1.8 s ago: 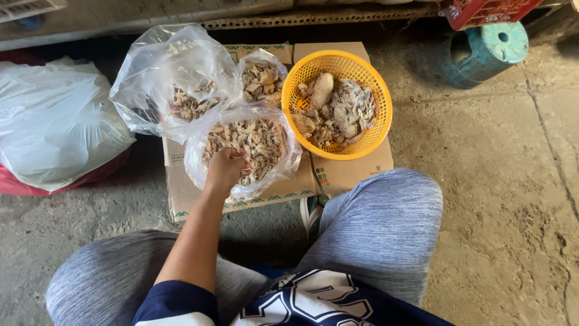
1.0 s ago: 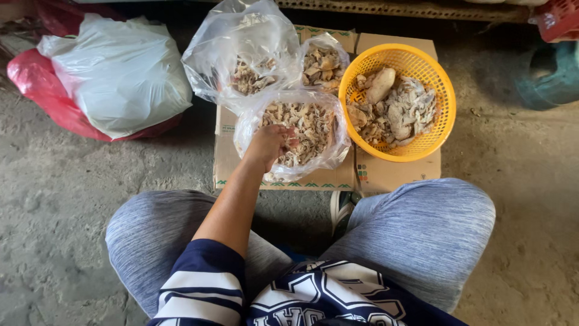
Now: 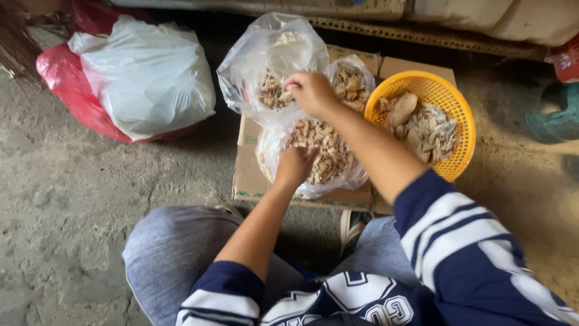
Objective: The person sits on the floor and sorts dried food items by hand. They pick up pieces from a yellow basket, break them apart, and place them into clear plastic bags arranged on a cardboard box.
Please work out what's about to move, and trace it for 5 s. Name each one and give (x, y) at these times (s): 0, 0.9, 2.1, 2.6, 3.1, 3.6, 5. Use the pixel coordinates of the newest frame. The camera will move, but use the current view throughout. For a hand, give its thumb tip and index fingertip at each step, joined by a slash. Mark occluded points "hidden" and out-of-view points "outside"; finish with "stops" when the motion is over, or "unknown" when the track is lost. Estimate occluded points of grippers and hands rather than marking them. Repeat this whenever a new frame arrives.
pale chunk of meat: hidden hidden (395, 122) (355, 138) (368, 135) (437, 108) (435, 101)
left hand: (316, 149)/(307, 166) (306, 161)/(309, 151) (331, 159)/(326, 147) (341, 158)/(343, 130) (364, 158)/(358, 135) (336, 105)/(331, 101) (335, 99)/(340, 95)
right hand: (290, 93)/(287, 89) (561, 51)/(554, 47) (407, 118)/(397, 106) (349, 146)/(342, 135) (358, 144)/(355, 128) (424, 114)/(429, 100) (425, 109)/(426, 94)

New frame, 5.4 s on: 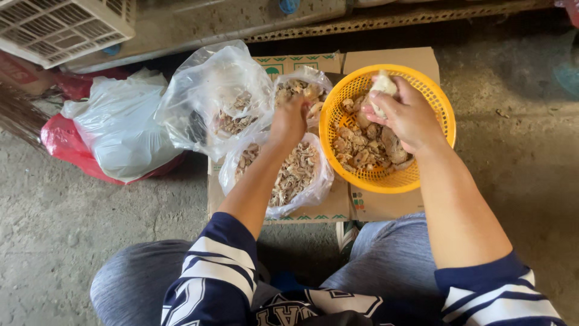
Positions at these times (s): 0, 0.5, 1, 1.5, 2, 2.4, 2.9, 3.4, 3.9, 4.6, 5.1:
pale chunk of meat: (383, 89) (287, 147) (285, 156) (290, 159) (289, 155) (282, 158) stops
left hand: (307, 113)/(309, 104) (285, 161)/(287, 147) (283, 169)/(280, 154) (279, 167)/(284, 155) (288, 173)/(286, 161) (282, 170)/(285, 159) (283, 169)/(285, 160) (282, 169)/(281, 161) (284, 172)/(285, 163) (284, 172)/(285, 165) (281, 169)/(281, 161)
right hand: (374, 97)/(374, 82) (289, 158)/(285, 137) (289, 170)/(286, 148) (297, 159)/(290, 146) (302, 160)/(301, 144) (292, 168)/(290, 155) (286, 172)/(286, 160) (292, 169)/(290, 163) (300, 155)/(300, 152) (299, 148)/(303, 151) (299, 172)/(293, 165)

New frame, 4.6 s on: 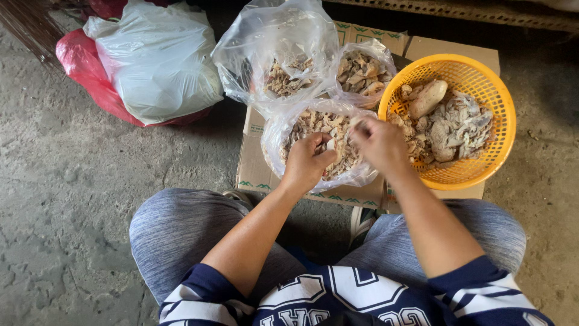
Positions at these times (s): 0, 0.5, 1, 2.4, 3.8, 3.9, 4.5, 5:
right hand: (351, 132)/(352, 135) (345, 156)/(338, 148) (342, 154)/(338, 147) (350, 137)/(350, 133) (343, 153)/(342, 145) (342, 151)/(341, 142) (341, 154)/(340, 143) (352, 137)/(357, 138)

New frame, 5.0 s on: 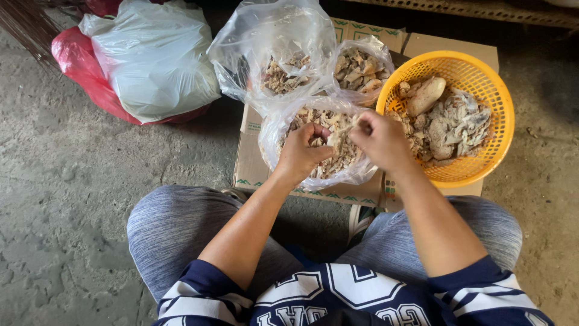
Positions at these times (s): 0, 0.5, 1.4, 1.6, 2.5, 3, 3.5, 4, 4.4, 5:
pale chunk of meat: (333, 138) (335, 142) (335, 143) (335, 141) (362, 123) (338, 133) (333, 137) (341, 140) (340, 128) (335, 137)
right hand: (350, 133)/(355, 134) (332, 158)/(340, 148) (343, 153)/(338, 142) (342, 148)/(341, 144) (359, 131)/(356, 121) (346, 142)/(344, 139) (330, 155)/(337, 144) (344, 155)/(340, 150) (353, 136)/(349, 129) (345, 144)/(334, 130)

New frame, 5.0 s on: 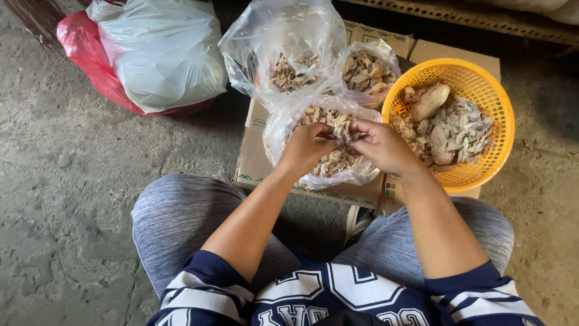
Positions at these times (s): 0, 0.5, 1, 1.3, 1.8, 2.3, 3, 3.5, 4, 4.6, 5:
pale chunk of meat: (343, 134) (344, 134) (325, 133) (323, 131) (320, 133) (313, 129) (340, 128) (339, 131) (325, 129) (319, 127) (313, 130)
left hand: (338, 144)/(334, 134) (344, 148)/(333, 128) (336, 145)/(323, 125) (332, 142)/(323, 121) (317, 129)/(316, 116) (315, 126)/(316, 119) (336, 136)/(332, 131) (334, 136)/(333, 130) (329, 131)/(331, 128) (324, 131)/(320, 124) (318, 136)/(316, 120)
right hand: (353, 142)/(342, 127) (350, 138)/(352, 127) (356, 138)/(355, 129) (354, 139)/(362, 132) (334, 134)/(326, 130) (354, 123)/(349, 119) (351, 133)/(349, 122) (342, 138)/(347, 130) (348, 136)/(349, 125) (362, 123)/(367, 116) (342, 137)/(343, 124)

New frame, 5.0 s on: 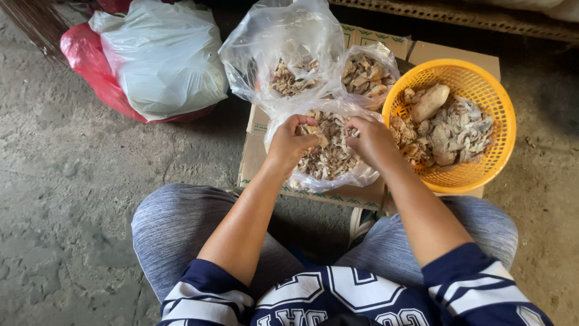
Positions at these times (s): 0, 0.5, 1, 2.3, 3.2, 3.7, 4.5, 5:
pale chunk of meat: (313, 134) (331, 137) (326, 135) (329, 137) (342, 131) (338, 137) (338, 125) (340, 127)
left hand: (319, 140)/(316, 125) (336, 148)/(332, 136) (336, 145)/(333, 136) (334, 145)/(329, 133) (342, 136)/(337, 131) (340, 145)/(338, 133) (341, 131)/(334, 123) (348, 135)/(343, 124)
right hand: (342, 141)/(343, 128) (344, 147)/(340, 134) (355, 130)/(357, 123) (343, 149)/(340, 133) (357, 136)/(352, 128) (350, 142)/(350, 131) (349, 138)/(348, 126) (359, 130)/(357, 121)

